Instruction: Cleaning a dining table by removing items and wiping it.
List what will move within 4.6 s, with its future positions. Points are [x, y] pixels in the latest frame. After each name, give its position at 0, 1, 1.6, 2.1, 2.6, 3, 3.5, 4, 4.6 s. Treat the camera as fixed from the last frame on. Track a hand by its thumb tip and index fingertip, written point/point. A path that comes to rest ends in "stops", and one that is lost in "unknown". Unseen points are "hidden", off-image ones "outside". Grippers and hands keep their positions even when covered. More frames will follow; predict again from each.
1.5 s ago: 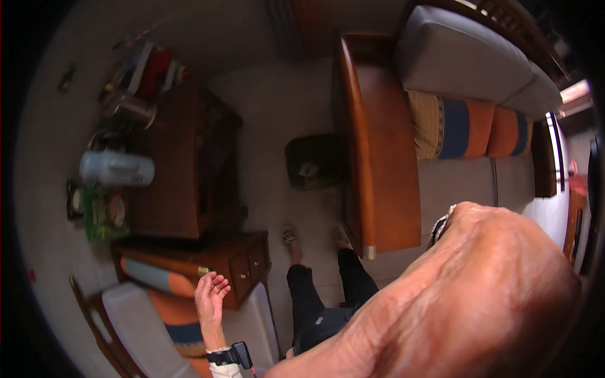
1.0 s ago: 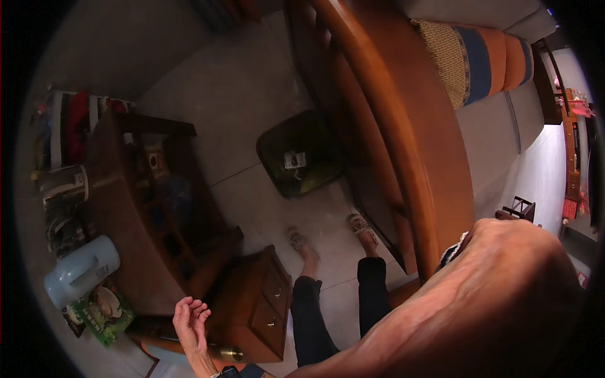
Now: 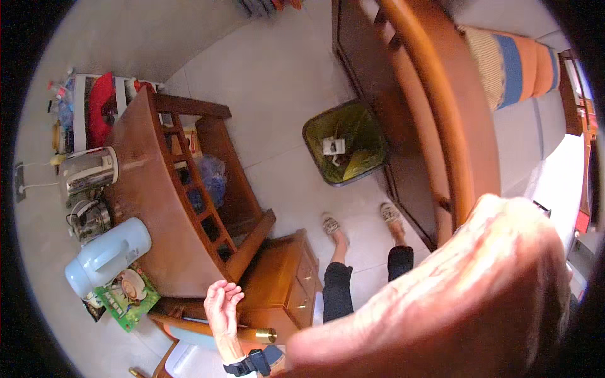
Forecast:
left hand: [216, 289]/[220, 283] [186, 319]/[193, 305] [509, 323]/[510, 312] unknown
right hand: [420, 312]/[410, 309] [311, 342]/[303, 325] [481, 315]/[486, 300] [513, 311]/[512, 302] [525, 301]/[524, 296] [562, 261]/[561, 256] [561, 261]/[559, 258] [571, 251]/[570, 248] [569, 254]/[567, 252]

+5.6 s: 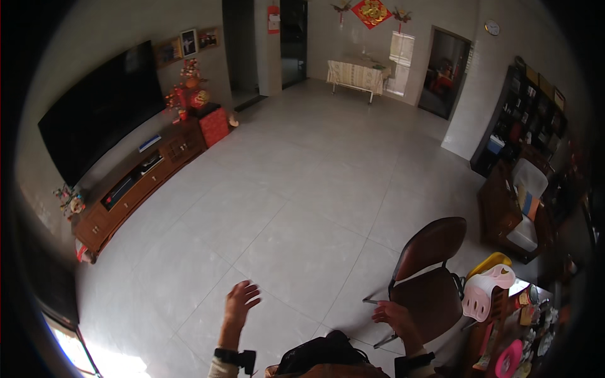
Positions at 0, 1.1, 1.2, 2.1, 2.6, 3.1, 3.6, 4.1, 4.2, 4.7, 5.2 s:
left hand: [241, 286]/[250, 284] [275, 130]/[279, 136] [279, 128]/[283, 134] [269, 104]/[271, 109] [308, 84]/[310, 87] [287, 82]/[289, 86] [323, 68]/[324, 71] [306, 69]/[306, 70] [307, 67]/[308, 68] [336, 61]/[336, 62] [341, 59]/[341, 60]
right hand: [386, 308]/[378, 303] [361, 162]/[360, 167] [362, 161]/[361, 165] [347, 111]/[346, 113] [356, 101]/[356, 103] [344, 85]/[343, 87] [354, 84]/[353, 86] [348, 72]/[347, 74] [348, 73]/[347, 75] [358, 73]/[358, 75] [366, 75]/[368, 77]

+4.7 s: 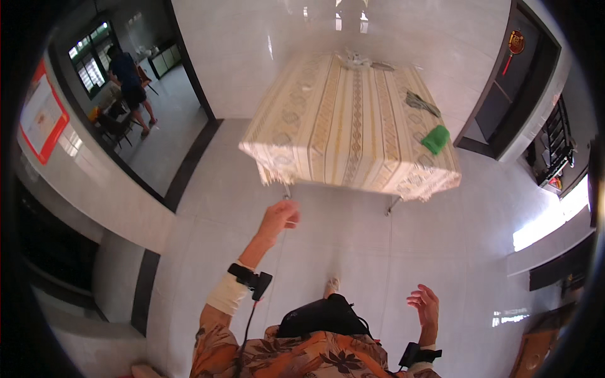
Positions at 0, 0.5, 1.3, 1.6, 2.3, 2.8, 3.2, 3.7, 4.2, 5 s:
small crumpled white tissue: [305, 88] [305, 88] [305, 94] [339, 93] [412, 161] [452, 227] [477, 251] [536, 326] hidden hidden
left hand: [292, 206]/[296, 207] [302, 116]/[302, 120] [302, 96]/[302, 96] [336, 94]/[337, 97] [412, 156]/[413, 159] [445, 224]/[446, 227] [474, 243]/[472, 247] [480, 306]/[476, 308] [499, 306]/[496, 307] [505, 376]/[503, 376]
right hand: [425, 289]/[421, 286] [435, 226]/[439, 224] [372, 138]/[375, 141] [364, 122]/[367, 125] [412, 171]/[411, 172] [448, 239]/[448, 238] [469, 259]/[471, 258] [534, 326]/[526, 329] unknown

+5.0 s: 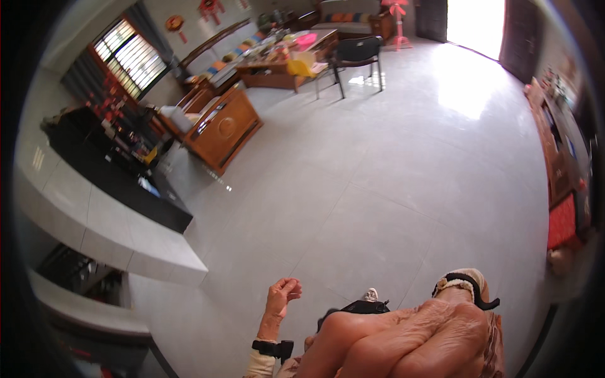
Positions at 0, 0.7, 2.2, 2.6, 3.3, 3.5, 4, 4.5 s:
left hand: [293, 280]/[297, 282] [336, 138]/[337, 141] [375, 48]/[376, 50] [367, 44]/[368, 46] [385, 29]/[386, 30] [382, 28]/[383, 29] [388, 22]/[388, 23] [378, 23]/[379, 25]

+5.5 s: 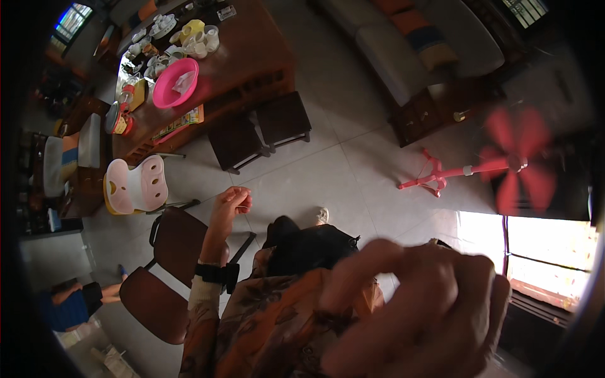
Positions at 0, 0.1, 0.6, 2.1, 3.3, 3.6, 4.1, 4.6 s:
small crumpled white tissue: hidden [442, 128] outside hidden outside outside outside outside
left hand: [244, 192]/[249, 195] [248, 175]/[253, 179] [294, 70]/[296, 76] outside outside outside outside outside
right hand: [421, 362]/[410, 327] [458, 126]/[425, 112] outside outside outside outside outside outside

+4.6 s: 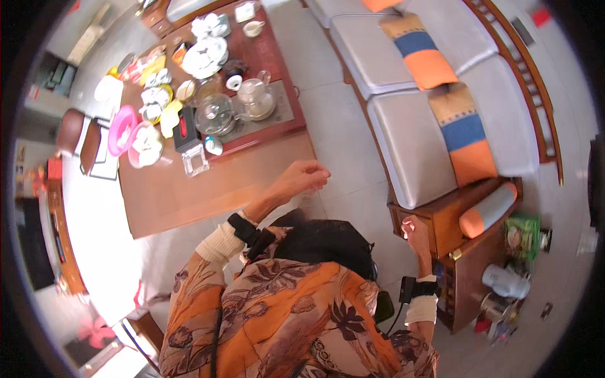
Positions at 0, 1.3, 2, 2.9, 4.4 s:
white wiping cloth: [245, 11] [245, 11] [245, 11] [243, 13] [237, 1]
left hand: [325, 173]/[327, 176] [297, 46]/[300, 51] [250, 12]/[254, 14] [250, 12]/[253, 14] [244, 6]/[247, 9]
right hand: [403, 224]/[404, 221] [336, 32]/[336, 32] outside [248, 11]/[250, 13] outside

